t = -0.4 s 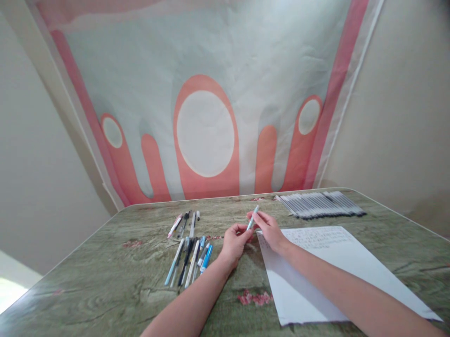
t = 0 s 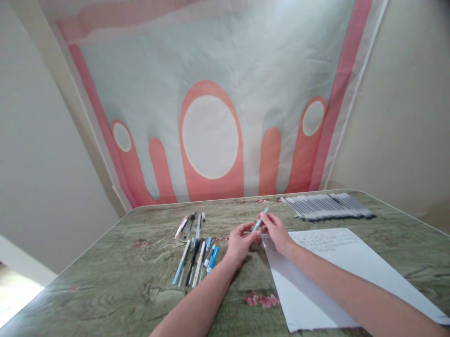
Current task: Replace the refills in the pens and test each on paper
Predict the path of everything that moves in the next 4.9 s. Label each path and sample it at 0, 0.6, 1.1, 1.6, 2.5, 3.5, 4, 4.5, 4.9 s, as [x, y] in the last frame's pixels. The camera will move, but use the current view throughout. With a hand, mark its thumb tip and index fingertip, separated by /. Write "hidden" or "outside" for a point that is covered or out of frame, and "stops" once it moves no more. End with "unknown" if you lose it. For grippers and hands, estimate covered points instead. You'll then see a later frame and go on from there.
light teal pen: [258, 223] [265, 222] [265, 219] [339, 217] [372, 234] [370, 234] [369, 234] [343, 264] [291, 254]
left hand: [260, 234]/[256, 225] [266, 241]/[266, 231] [268, 238]/[264, 221] [312, 316]/[320, 285] [312, 313]/[316, 284] [312, 313]/[317, 285] [312, 313]/[317, 284] [312, 301]/[315, 272] [307, 290]/[306, 267]
right hand: [263, 214]/[259, 218] [267, 209]/[262, 213] [263, 215]/[257, 207] [321, 220]/[319, 220] [347, 238]/[351, 244] [347, 239]/[350, 244] [348, 239]/[352, 245] [324, 249]/[319, 246] [279, 240]/[279, 240]

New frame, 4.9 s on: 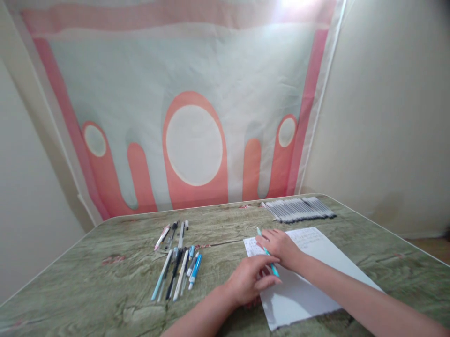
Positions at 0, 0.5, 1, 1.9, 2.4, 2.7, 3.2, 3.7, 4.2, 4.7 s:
light teal pen: [268, 254] [260, 244] [263, 216] [266, 212] [268, 218] stops
bright blue pen barrel: [195, 269] [195, 269] [195, 269] [195, 269] [195, 269] [193, 278] [198, 278] [205, 275] [210, 272] [212, 268]
left hand: [282, 286]/[282, 265] [272, 275]/[273, 254] [274, 284]/[267, 247] [255, 270]/[254, 258] unknown
right hand: [260, 243]/[259, 243] [262, 236]/[255, 225] [261, 216]/[262, 215] [266, 213]/[270, 212] [215, 260]/[213, 258] [190, 283]/[187, 280] [196, 289]/[193, 281] [201, 287]/[199, 280] [206, 285]/[202, 278] [209, 278]/[203, 270]

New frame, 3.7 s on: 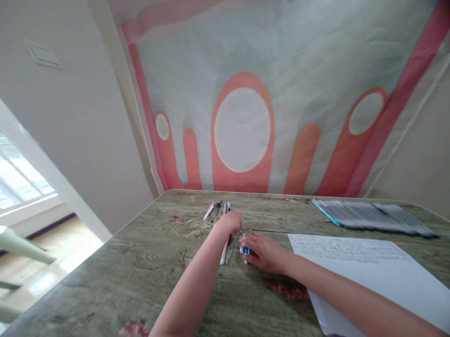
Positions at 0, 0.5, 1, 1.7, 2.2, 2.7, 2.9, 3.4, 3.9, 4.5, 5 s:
bright blue pen barrel: [246, 250] [251, 249] [254, 246] [253, 246] [254, 244] [253, 243] [253, 244] [253, 242] [254, 241] [263, 235] [263, 235]
thin pen refill: hidden hidden hidden hidden hidden hidden hidden hidden [235, 255] [235, 255] [242, 240]
left hand: [235, 237]/[241, 229] [236, 238]/[240, 231] [239, 236]/[243, 231] [236, 241]/[238, 241] [240, 241]/[238, 242] [233, 231]/[234, 231] [232, 237]/[235, 237] [234, 242]/[236, 242] [245, 245]/[249, 237] [243, 238]/[242, 238] [239, 248]/[240, 247]
right hand: [246, 258]/[244, 252] [250, 258]/[246, 251] [253, 253]/[248, 245] [257, 241]/[249, 238] [258, 238]/[253, 233] [258, 239]/[253, 234] [256, 240]/[253, 233] [255, 244]/[252, 234] [253, 252]/[251, 234] [263, 238]/[260, 230] [265, 238]/[261, 232]

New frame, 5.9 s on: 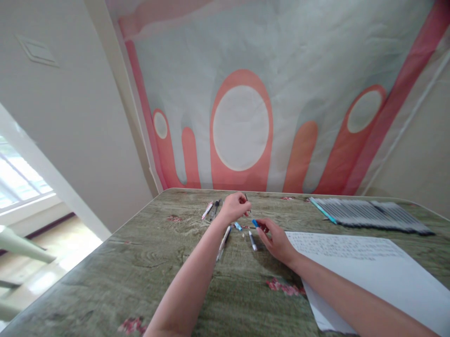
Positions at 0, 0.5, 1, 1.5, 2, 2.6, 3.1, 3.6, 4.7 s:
left hand: [248, 206]/[248, 206] [252, 210]/[253, 210] [260, 215]/[258, 215] [261, 210]/[258, 216] [260, 214]/[259, 215] [247, 236]/[246, 232] [243, 237]/[244, 232] [242, 195]/[240, 200] [251, 196]/[245, 203]
right hand: [260, 230]/[255, 224] [261, 227]/[257, 219] [263, 225]/[259, 216] [262, 226]/[259, 217] [263, 225]/[262, 215] [263, 226]/[263, 216] [263, 226]/[262, 217] [263, 227]/[261, 215] [261, 228]/[258, 217]

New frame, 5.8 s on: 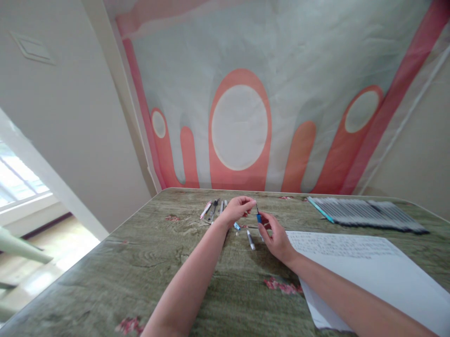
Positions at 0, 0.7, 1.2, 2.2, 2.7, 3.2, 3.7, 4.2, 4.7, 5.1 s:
bright blue pen barrel: [259, 219] [260, 219] [260, 219] [261, 218] [261, 217] [261, 216] [262, 215] [270, 218] stops
gray pen grip with white tip: [250, 241] [251, 244] [249, 201] [252, 200] [255, 202] [255, 202] [254, 202] [255, 204] [253, 208] [252, 208]
left hand: [256, 202]/[255, 205] [253, 240]/[250, 236] [251, 206]/[253, 206] [254, 199]/[255, 197] [257, 202]/[259, 199] [258, 204]/[260, 202] [259, 203]/[258, 203] [259, 204]/[258, 204] [256, 208]/[255, 208] [255, 209]/[255, 208]
right hand: [261, 226]/[259, 214] [261, 225]/[260, 213] [262, 225]/[260, 213] [262, 224]/[261, 213] [262, 222]/[264, 213] [261, 223]/[263, 214] [264, 219]/[265, 212] stops

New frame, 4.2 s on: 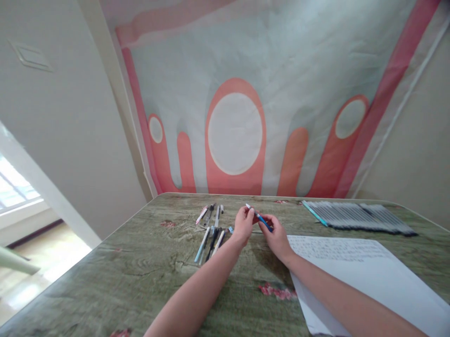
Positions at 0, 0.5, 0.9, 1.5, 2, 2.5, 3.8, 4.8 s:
right hand: [261, 223]/[261, 217] [261, 223]/[256, 220] [259, 224]/[257, 224] [259, 225]/[259, 222] [256, 227]/[259, 221] [258, 225]/[258, 226] [258, 225]/[258, 228] [259, 224]/[258, 231]

